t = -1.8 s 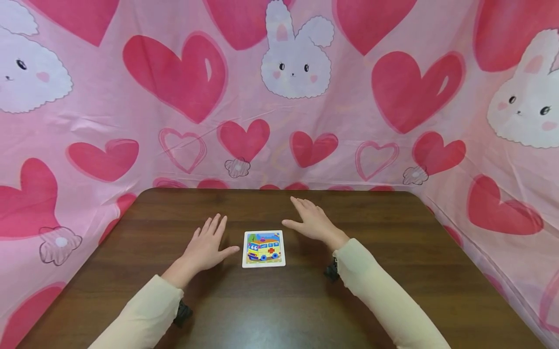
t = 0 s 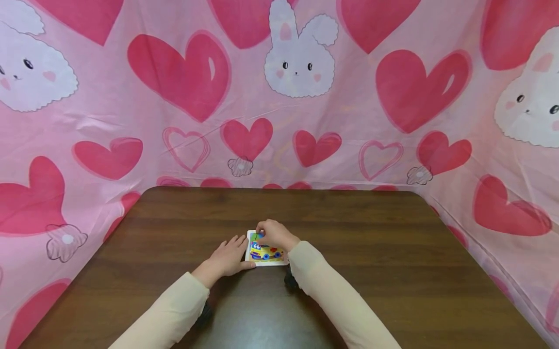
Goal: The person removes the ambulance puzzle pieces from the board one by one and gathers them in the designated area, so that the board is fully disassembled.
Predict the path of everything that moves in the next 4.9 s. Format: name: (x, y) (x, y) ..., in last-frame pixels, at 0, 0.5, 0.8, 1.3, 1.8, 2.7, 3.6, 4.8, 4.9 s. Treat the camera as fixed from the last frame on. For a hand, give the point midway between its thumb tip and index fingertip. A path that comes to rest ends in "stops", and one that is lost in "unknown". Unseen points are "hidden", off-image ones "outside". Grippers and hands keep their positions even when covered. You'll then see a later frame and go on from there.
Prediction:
green and blue corner puzzle piece: (255, 237) (255, 236) (255, 237) (255, 237) (255, 235) (257, 233) (296, 221) (312, 232) (313, 233)
right hand: (255, 241) (254, 241) (254, 242) (253, 241) (254, 240) (258, 233) (300, 222) (316, 231) (316, 231)

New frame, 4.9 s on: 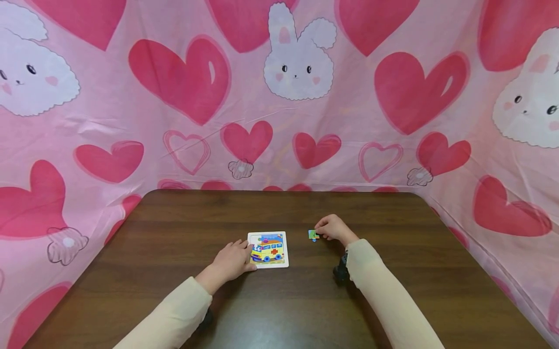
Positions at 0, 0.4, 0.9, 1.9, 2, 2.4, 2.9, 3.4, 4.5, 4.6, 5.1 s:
right hand: (316, 232) (316, 232) (302, 225) (267, 238) (265, 240) (260, 243) (258, 245) (258, 245) (267, 238) stops

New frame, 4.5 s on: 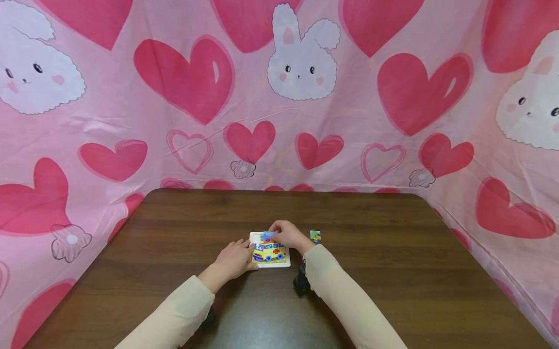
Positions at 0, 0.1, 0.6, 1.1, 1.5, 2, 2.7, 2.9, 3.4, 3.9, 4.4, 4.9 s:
blue and red edge puzzle piece: (268, 236) (268, 236) (269, 235) (272, 233) (276, 232) (299, 222) (327, 227) (331, 230) (332, 235) stops
right hand: (269, 238) (269, 237) (271, 237) (273, 235) (278, 233) (303, 222) (331, 226) (335, 228) stops

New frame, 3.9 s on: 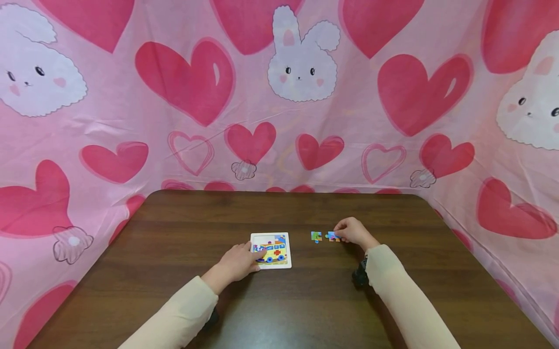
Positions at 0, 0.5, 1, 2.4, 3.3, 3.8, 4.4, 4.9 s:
right hand: (336, 235) (336, 235) (336, 231) (280, 239) (275, 247) (276, 246) (276, 240) (280, 237)

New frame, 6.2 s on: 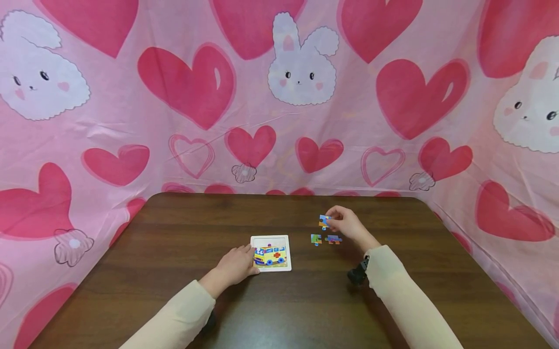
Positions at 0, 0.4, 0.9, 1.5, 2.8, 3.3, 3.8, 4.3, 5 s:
blue and orange corner puzzle piece: (324, 221) (337, 225) (350, 233) (351, 238) stops
right hand: (328, 221) (341, 224) (354, 233) (355, 238) (351, 229) (329, 224) (302, 233) (276, 245) (261, 254)

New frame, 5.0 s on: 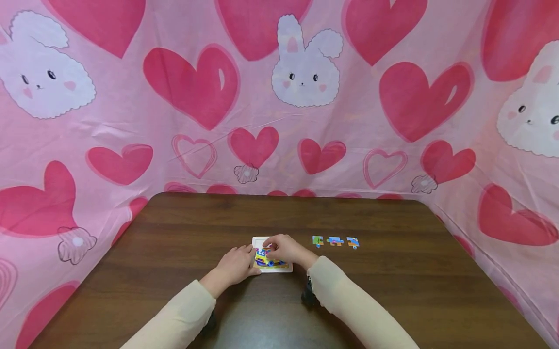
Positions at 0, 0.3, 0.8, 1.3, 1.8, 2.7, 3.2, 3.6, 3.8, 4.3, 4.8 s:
ambulance windshield puzzle piece: (261, 252) (261, 252) (262, 253) (262, 252) (262, 251) (262, 251) (263, 250) (264, 248) (265, 248) (271, 245) (296, 237)
right hand: (263, 255) (262, 256) (262, 257) (263, 256) (263, 254) (263, 254) (265, 251) (266, 250) (268, 249) (274, 245) (299, 238)

